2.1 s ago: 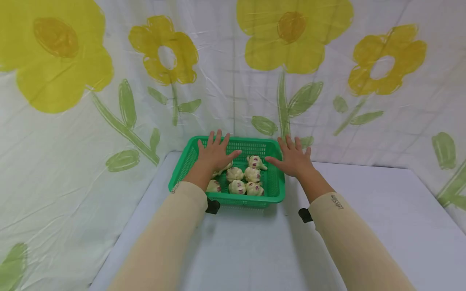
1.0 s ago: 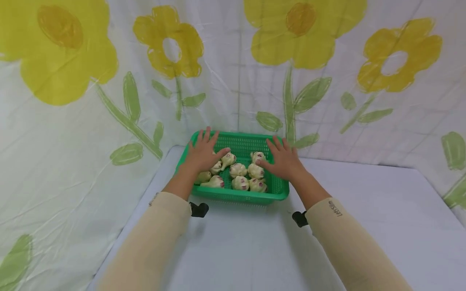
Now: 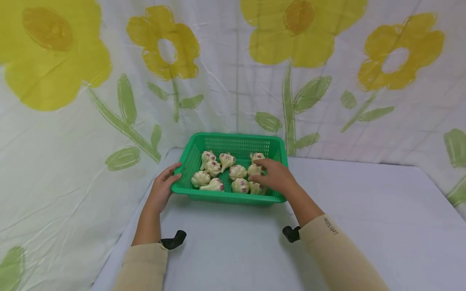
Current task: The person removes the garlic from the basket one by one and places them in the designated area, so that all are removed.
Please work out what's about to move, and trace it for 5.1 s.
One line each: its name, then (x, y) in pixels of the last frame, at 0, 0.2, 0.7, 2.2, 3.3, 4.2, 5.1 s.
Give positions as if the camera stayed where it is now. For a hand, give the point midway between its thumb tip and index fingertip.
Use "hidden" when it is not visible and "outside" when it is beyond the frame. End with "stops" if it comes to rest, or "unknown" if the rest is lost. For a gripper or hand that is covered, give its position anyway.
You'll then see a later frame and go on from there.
white garlic bulb with purple marks: (256, 188) (256, 188) (255, 184) (251, 181) (260, 162) (274, 157) (309, 165)
right hand: (246, 169) (246, 177) (250, 189) (246, 186) (255, 161) (271, 155) (306, 163)

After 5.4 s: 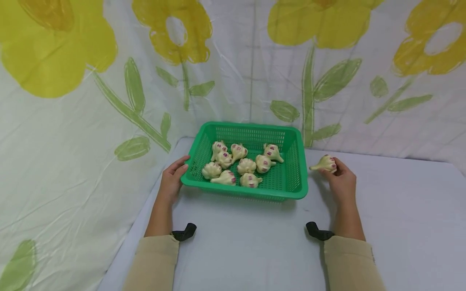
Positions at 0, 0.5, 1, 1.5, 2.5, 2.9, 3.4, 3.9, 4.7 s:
right hand: (324, 162) (320, 166) (317, 166) (319, 167) (319, 166) (320, 163) (325, 157) (319, 149) (239, 160)

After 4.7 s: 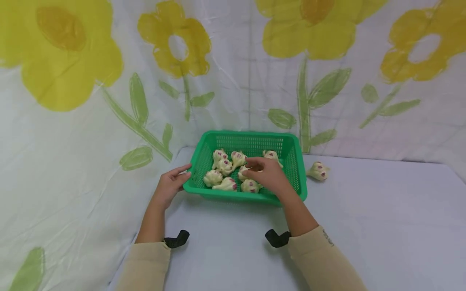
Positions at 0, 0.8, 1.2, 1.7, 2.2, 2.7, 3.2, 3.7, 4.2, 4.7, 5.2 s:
white garlic bulb with purple marks: (250, 187) (250, 187) (249, 186) (249, 186) (247, 183) (245, 180) (243, 177) (243, 176) (242, 175) (244, 170) (252, 165)
right hand: (240, 165) (240, 184) (241, 184) (242, 186) (241, 181) (238, 178) (236, 181) (238, 182) (235, 179) (238, 168) (247, 165)

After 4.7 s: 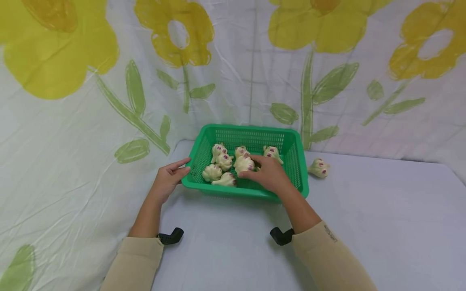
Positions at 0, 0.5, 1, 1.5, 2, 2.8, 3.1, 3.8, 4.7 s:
white garlic bulb with purple marks: (245, 166) (253, 162) (283, 159) (307, 154) (334, 154) (346, 166) (344, 170) (342, 174) (340, 176)
right hand: (239, 164) (249, 161) (280, 158) (305, 153) (331, 153) (345, 163) (342, 167) (339, 173) (340, 174)

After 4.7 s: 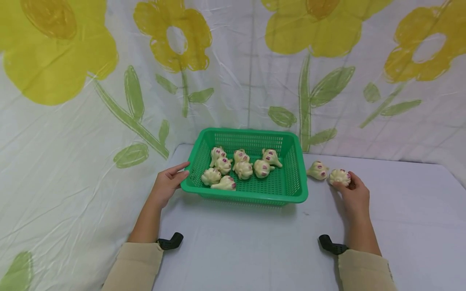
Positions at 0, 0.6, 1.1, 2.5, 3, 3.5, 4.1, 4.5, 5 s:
right hand: (339, 176) (337, 176) (337, 176) (338, 175) (338, 175) (343, 164) (291, 136) (244, 145) (223, 165)

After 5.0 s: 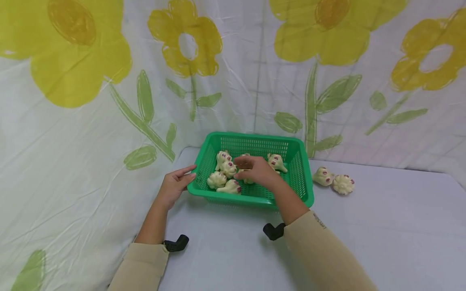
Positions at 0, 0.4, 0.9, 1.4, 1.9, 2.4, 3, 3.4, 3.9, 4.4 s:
white garlic bulb with purple marks: (232, 188) (232, 188) (231, 188) (233, 188) (233, 188) (231, 188) (232, 188) (227, 182) (227, 170) (226, 168)
right hand: (229, 168) (227, 181) (228, 184) (229, 186) (230, 185) (230, 188) (228, 186) (225, 183) (224, 171) (223, 169)

